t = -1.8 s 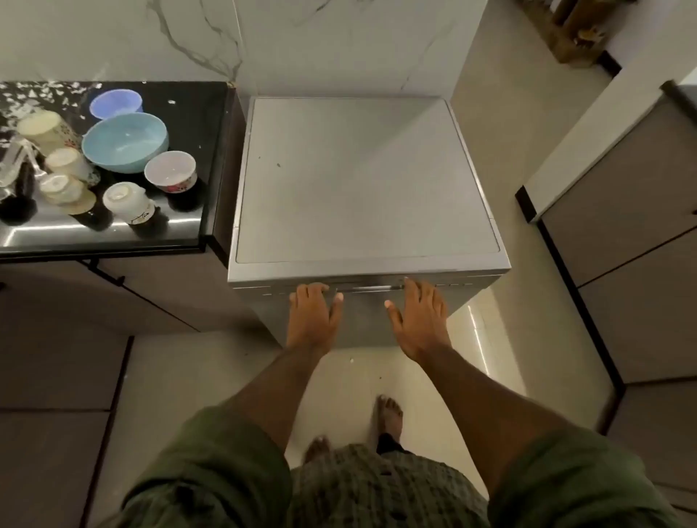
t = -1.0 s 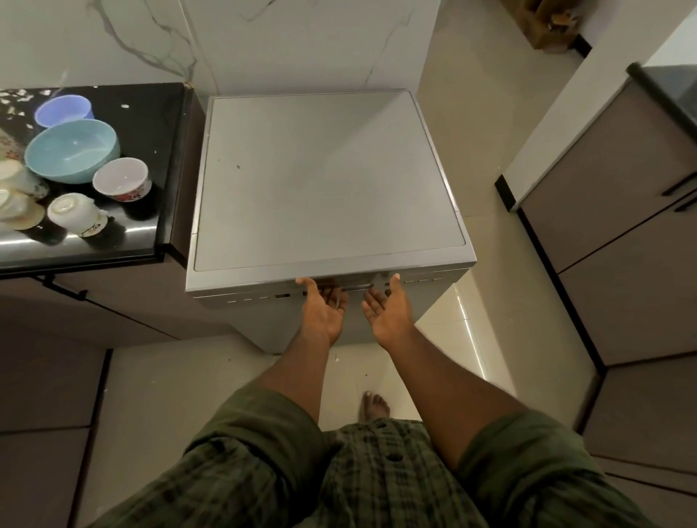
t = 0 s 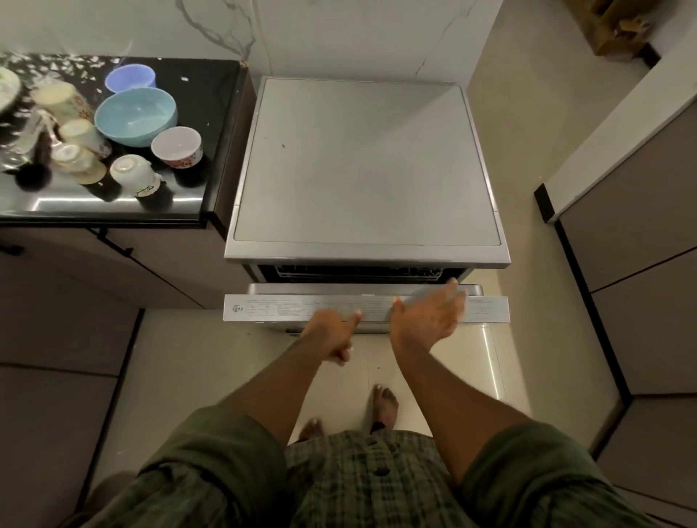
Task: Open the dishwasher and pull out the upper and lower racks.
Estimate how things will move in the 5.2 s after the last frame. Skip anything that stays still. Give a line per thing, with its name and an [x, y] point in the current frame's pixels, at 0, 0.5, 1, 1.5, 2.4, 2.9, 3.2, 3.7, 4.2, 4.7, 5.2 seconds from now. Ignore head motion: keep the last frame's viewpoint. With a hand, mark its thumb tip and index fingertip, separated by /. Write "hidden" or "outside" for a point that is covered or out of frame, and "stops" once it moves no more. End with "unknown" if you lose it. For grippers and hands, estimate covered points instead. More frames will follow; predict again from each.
silver dishwasher door: [366, 311] [365, 327] [360, 370] [357, 398] [354, 387] [356, 395] [355, 409] stops
lower wire dishwasher rack: hidden [353, 290] [353, 290] [353, 290] [353, 290] [353, 290] [353, 290] [353, 290] [352, 288] [354, 315] [353, 362]
left hand: [361, 307]/[348, 339] [348, 333]/[326, 312] [346, 433]/[323, 399] [341, 480]/[325, 474] [317, 512]/[328, 486] [318, 507]/[331, 479] [324, 481]/[331, 462] [327, 326]/[327, 305] [341, 329]/[343, 302] [342, 385]/[344, 346] [335, 464]/[341, 420]
right hand: [397, 298]/[451, 282] [365, 334]/[377, 307] [362, 436]/[373, 397] [357, 477]/[369, 476] [366, 508]/[363, 504] [363, 502]/[361, 499] [362, 476]/[361, 475] [369, 327]/[370, 307] [369, 323]/[363, 299] [369, 374]/[365, 348] [377, 459]/[370, 420]

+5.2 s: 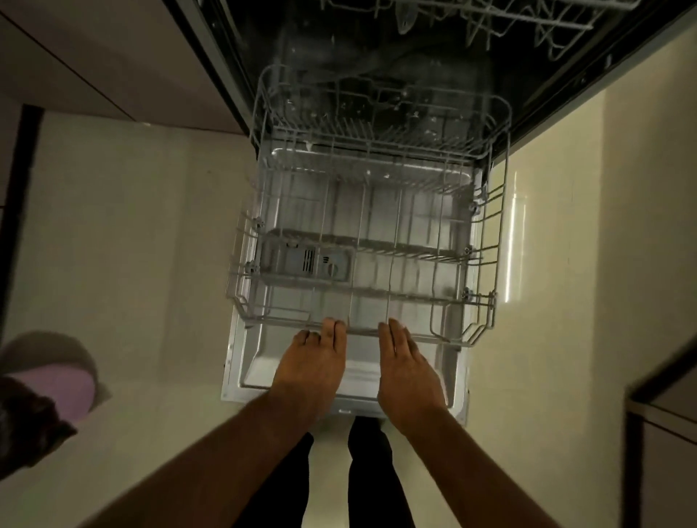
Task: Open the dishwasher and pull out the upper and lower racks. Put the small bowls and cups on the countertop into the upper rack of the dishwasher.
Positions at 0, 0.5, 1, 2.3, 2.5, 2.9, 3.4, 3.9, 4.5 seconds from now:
lower wire dishwasher rack: [370, 218] [363, 254] [360, 267] stops
upper wire dishwasher rack: [479, 13] [479, 13] [479, 13] [399, 94] [396, 148] [392, 193] [388, 187] stops
left hand: [321, 377]/[339, 310] [312, 409]/[313, 391] [333, 59]/outside [279, 325]/[285, 227] [261, 400]/[275, 294] [247, 506]/[260, 383] outside outside outside
right hand: [394, 375]/[389, 315] [375, 396]/[379, 350] [471, 49]/outside [464, 345]/[480, 273] [460, 415]/[471, 333] outside/[467, 422] outside/[481, 447] outside/[92, 468] outside

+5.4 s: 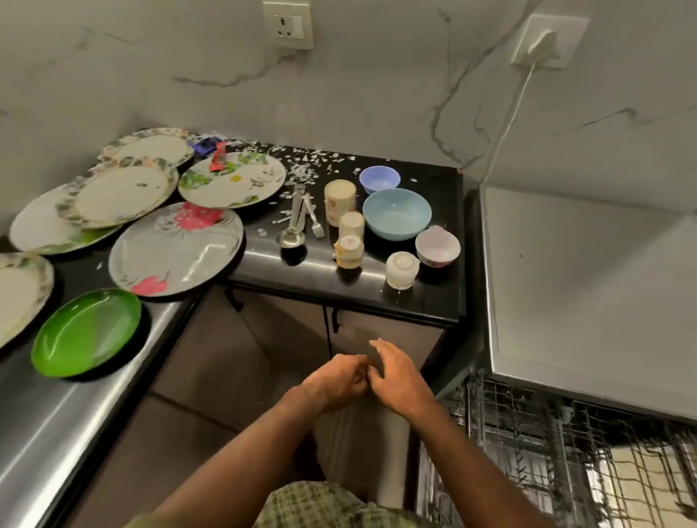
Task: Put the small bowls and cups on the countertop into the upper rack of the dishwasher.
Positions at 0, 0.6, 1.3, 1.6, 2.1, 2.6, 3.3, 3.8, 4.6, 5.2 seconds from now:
small white patterned cup: [402, 270] [402, 270] [401, 266] [404, 275] [409, 264] [462, 333] [560, 524] outside outside outside
left hand: [364, 382]/[366, 380] [365, 264]/[379, 257] [391, 251]/[404, 237] [399, 275]/[411, 245] [410, 265]/[416, 245] [443, 343]/[479, 317] [534, 488]/[597, 475] [541, 481]/[586, 481] [509, 462]/[547, 452] [531, 454]/[566, 434]
right hand: [370, 370]/[373, 341] [371, 253]/[360, 232] [417, 238]/[410, 221] [425, 245]/[418, 231] [414, 243]/[415, 233] [441, 314]/[484, 303] [545, 504]/[584, 518] outside outside outside

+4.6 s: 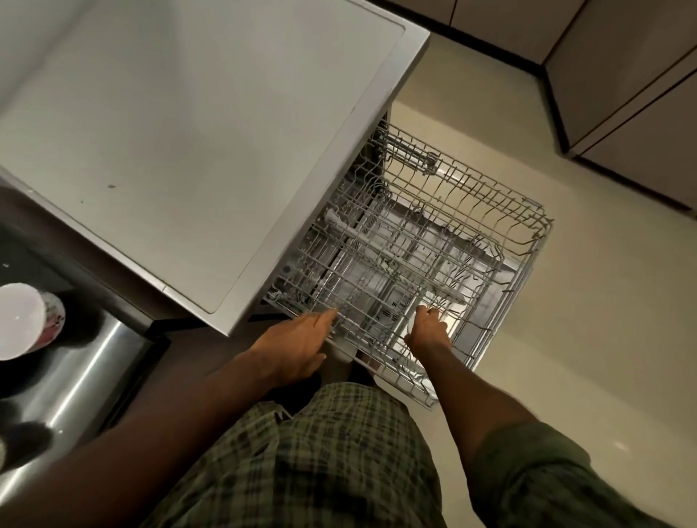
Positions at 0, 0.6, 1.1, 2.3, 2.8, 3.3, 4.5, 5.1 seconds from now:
small white patterned cup: [423, 320] [438, 316] [440, 315] [432, 319] stops
small white bowl with red flowers: [26, 321] [26, 321] [26, 321] [26, 321] [25, 313] [69, 266] [429, 295] [492, 230]
left hand: [326, 350]/[334, 300] [322, 335]/[320, 283] [335, 332]/[336, 280] [117, 322]/[79, 275] [34, 356]/[19, 322] [39, 330]/[45, 303] [342, 321]/[352, 305] [350, 305]/[360, 290]
right hand: [410, 340]/[421, 312] [412, 344]/[420, 302] [422, 340]/[416, 302] [214, 266]/[215, 209] [50, 348]/[26, 305] [85, 288]/[96, 270] [427, 285]/[434, 290] [491, 245]/[487, 236]

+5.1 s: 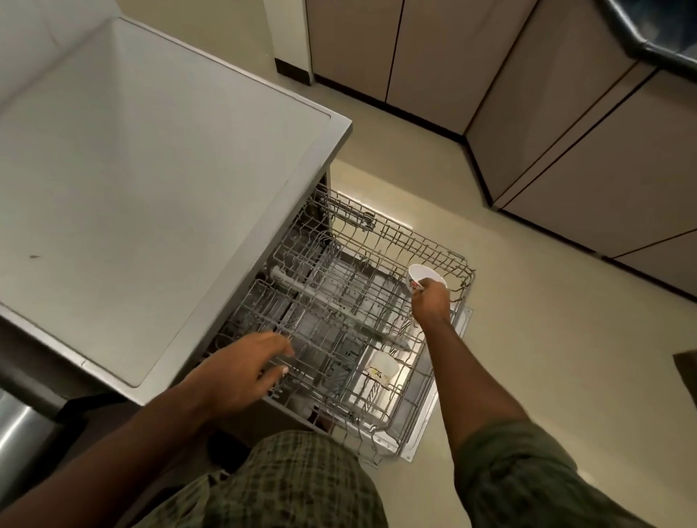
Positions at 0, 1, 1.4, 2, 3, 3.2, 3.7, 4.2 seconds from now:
light blue bowl: outside outside outside outside outside outside [195, 274] [367, 278]
left hand: [285, 366]/[295, 350] [280, 364]/[289, 347] [234, 370]/[243, 337] outside outside outside [80, 375]/[103, 351] [269, 345]/[293, 304]
right hand: [423, 295]/[420, 286] [414, 299]/[419, 275] [322, 308]/[318, 276] outside outside outside [142, 365]/[138, 348] [350, 325]/[350, 314]

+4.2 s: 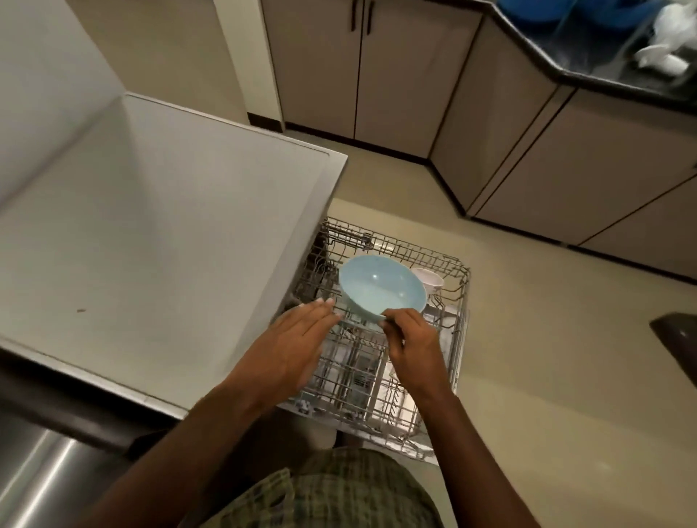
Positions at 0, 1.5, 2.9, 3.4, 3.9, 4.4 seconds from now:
light blue bowl: [382, 287] [395, 319] [334, 362] [341, 344] [368, 312] [327, 374]
left hand: [322, 350]/[337, 310] [310, 371]/[316, 344] [293, 410]/[294, 390] [295, 412]/[297, 391] stops
right hand: [385, 324]/[383, 315] [408, 352]/[400, 347] [366, 389]/[357, 385] [369, 378]/[360, 375] [391, 339]/[384, 331] [367, 402]/[354, 398]

